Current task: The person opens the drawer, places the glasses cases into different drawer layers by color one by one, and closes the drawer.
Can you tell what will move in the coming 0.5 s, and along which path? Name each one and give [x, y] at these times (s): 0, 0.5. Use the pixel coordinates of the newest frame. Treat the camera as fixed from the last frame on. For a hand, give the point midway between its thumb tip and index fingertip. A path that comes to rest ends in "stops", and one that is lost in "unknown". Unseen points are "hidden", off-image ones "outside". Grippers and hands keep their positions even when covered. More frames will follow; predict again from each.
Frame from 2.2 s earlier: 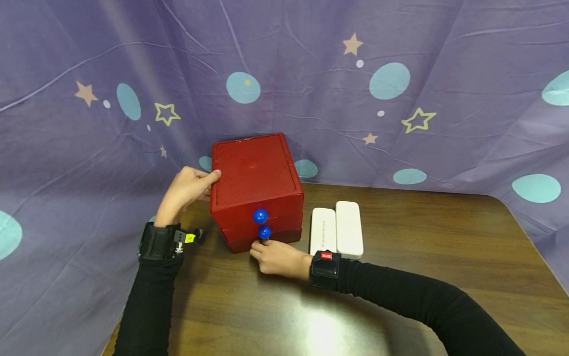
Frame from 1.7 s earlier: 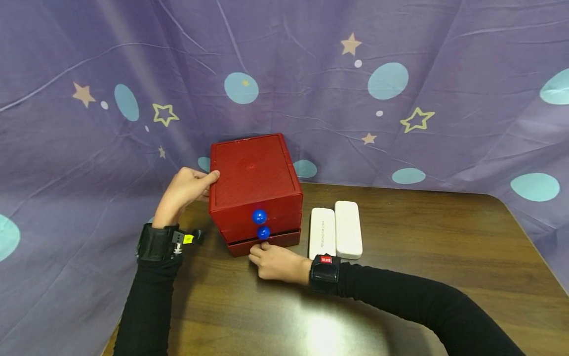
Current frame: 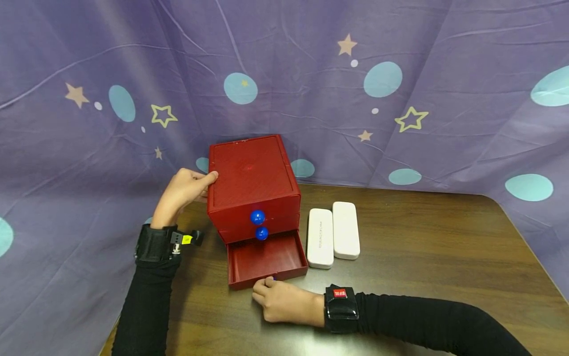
right hand: [273, 305] [274, 322]

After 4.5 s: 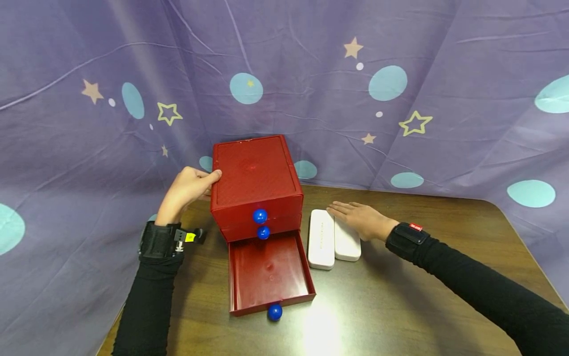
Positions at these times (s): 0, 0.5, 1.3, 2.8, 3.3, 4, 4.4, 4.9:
plain white glasses case: [347, 234] [353, 235] [365, 244] [372, 253] [364, 251] [320, 253] [305, 261] [292, 263]
right hand: [352, 217] [357, 220] [378, 235] [391, 255] [379, 251] [334, 254] [318, 264] [307, 271]

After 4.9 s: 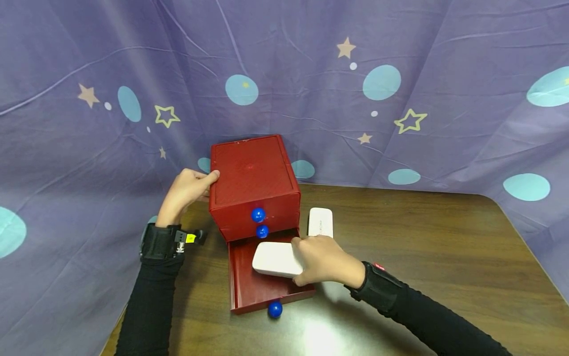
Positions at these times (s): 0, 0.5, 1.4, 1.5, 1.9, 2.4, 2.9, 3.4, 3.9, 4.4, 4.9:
plain white glasses case: [286, 261] [276, 261] [267, 260] [265, 260] [260, 261] [255, 264] [254, 265] stops
right hand: [304, 270] [289, 271] [275, 268] [274, 269] [267, 271] [261, 272] [259, 274] [258, 270] [258, 263] [256, 271] [255, 273]

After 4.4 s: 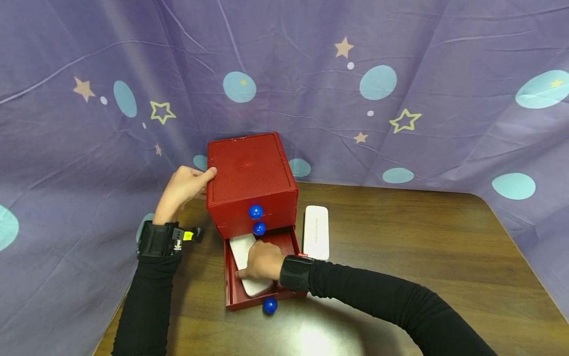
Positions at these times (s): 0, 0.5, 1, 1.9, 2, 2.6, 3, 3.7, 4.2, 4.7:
right hand: [253, 269] [252, 270] [263, 276] [285, 271] [289, 269] [309, 250] [326, 230] [326, 225] [320, 228] [326, 230]

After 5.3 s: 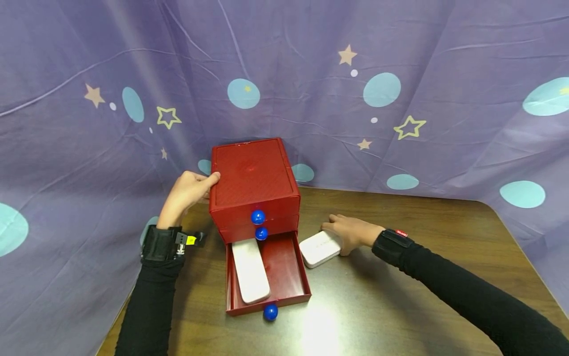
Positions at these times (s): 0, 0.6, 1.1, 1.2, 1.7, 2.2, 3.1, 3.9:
white glasses case with lettering: [325, 245] [332, 249] [332, 250] [332, 251] [334, 253] [337, 249] [318, 249] [292, 255]
right hand: [338, 245] [344, 251] [345, 252] [345, 252] [344, 255] [349, 253] [333, 256] [305, 264]

